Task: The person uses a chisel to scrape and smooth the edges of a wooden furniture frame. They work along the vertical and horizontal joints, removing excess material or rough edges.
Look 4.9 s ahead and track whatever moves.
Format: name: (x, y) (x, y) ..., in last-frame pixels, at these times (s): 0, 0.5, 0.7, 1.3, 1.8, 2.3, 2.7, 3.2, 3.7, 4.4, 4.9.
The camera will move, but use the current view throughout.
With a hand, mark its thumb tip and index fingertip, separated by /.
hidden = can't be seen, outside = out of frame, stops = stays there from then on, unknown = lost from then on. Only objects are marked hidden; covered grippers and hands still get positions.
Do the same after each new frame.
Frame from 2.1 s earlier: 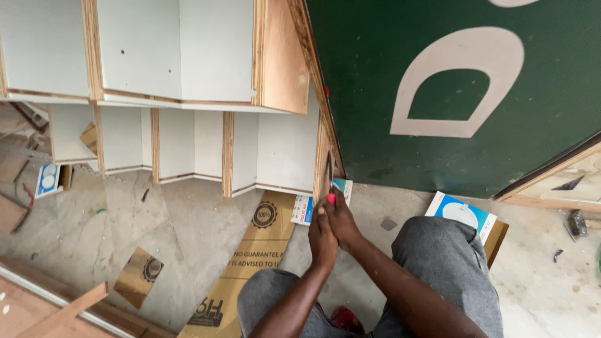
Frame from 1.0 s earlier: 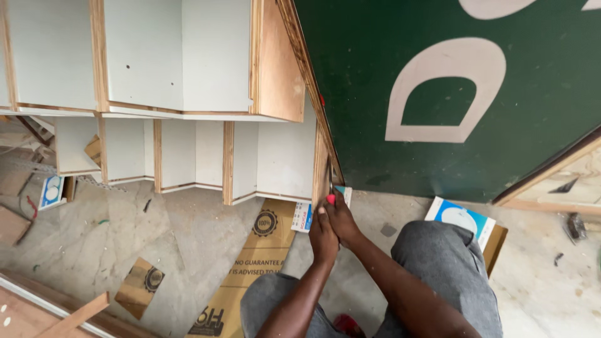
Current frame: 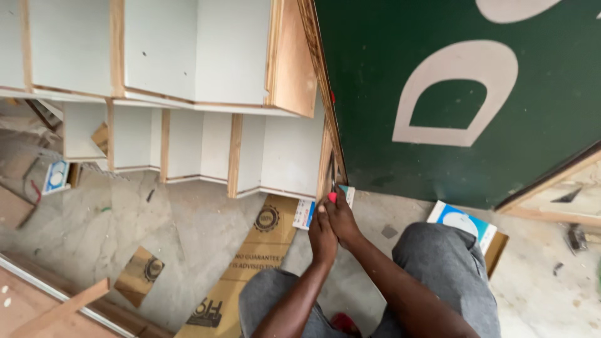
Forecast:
chisel with red and blue handle: (332, 195) (332, 192) (335, 191) (333, 193) (340, 199) (338, 207) (339, 203) (338, 202) stops
left hand: (321, 207)/(329, 199) (321, 203)/(327, 195) (324, 204)/(327, 195) (323, 205)/(329, 195) (333, 210)/(333, 203) (334, 212)/(333, 212) (339, 211)/(338, 208) (357, 219)/(337, 207) (349, 219)/(337, 207) stops
right hand: (327, 202)/(334, 187) (327, 199)/(334, 183) (329, 199)/(335, 184) (329, 199)/(334, 184) (336, 205)/(337, 195) (335, 211)/(332, 210) (338, 206)/(338, 199) (334, 208)/(340, 199) (333, 206)/(338, 202) (337, 200)/(335, 201) (333, 201)/(336, 203)

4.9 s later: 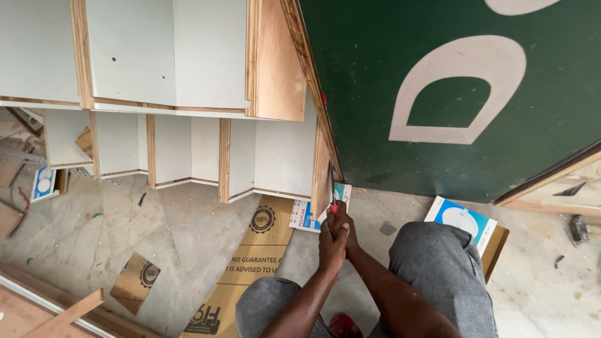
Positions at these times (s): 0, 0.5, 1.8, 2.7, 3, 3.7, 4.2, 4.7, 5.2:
chisel with red and blue handle: (333, 207) (334, 206) (338, 214) (335, 205) (335, 208) (363, 187) (370, 184) (364, 184) (364, 182)
left hand: (346, 225)/(330, 215) (345, 222)/(332, 212) (351, 236)/(341, 227) (347, 227)/(332, 210) (349, 229)/(330, 217) (366, 220)/(361, 202) (369, 218)/(362, 198) (363, 187)/(348, 179) (364, 184)/(354, 171)
right hand: (330, 210)/(333, 211) (337, 203)/(331, 213) (330, 211)/(335, 209) (329, 204)/(330, 205) (330, 206)/(331, 207) (357, 191)/(362, 191) (365, 187)/(368, 184) stops

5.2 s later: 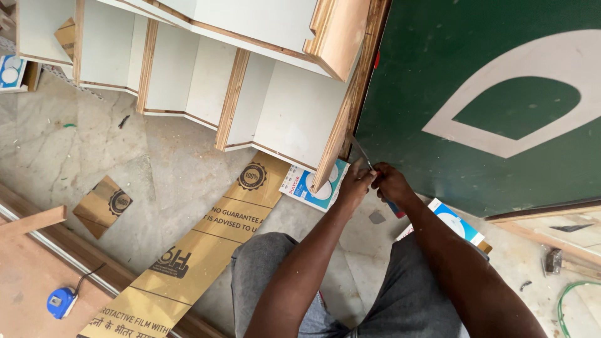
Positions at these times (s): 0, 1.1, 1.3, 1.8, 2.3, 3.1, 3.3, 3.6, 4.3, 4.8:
chisel with red and blue handle: (373, 171) (370, 173) (369, 172) (372, 161) (353, 172) (334, 171) (332, 171) (330, 175) (335, 175) (336, 169)
left hand: (374, 173)/(364, 157) (372, 174)/(369, 163) (372, 172)/(370, 161) (370, 162)/(367, 146) (355, 170)/(350, 161) (321, 190)/(319, 202) (318, 193)/(319, 203) (315, 191)/(313, 201) (323, 198)/(321, 203) (324, 192)/(320, 197)
right hand: (376, 175)/(372, 172) (370, 178)/(364, 176) (369, 177)/(365, 175) (375, 169)/(370, 162) (347, 180)/(349, 172) (330, 176)/(340, 162) (328, 178)/(337, 163) (327, 175)/(337, 165) (331, 178)/(347, 156) (330, 176)/(346, 155)

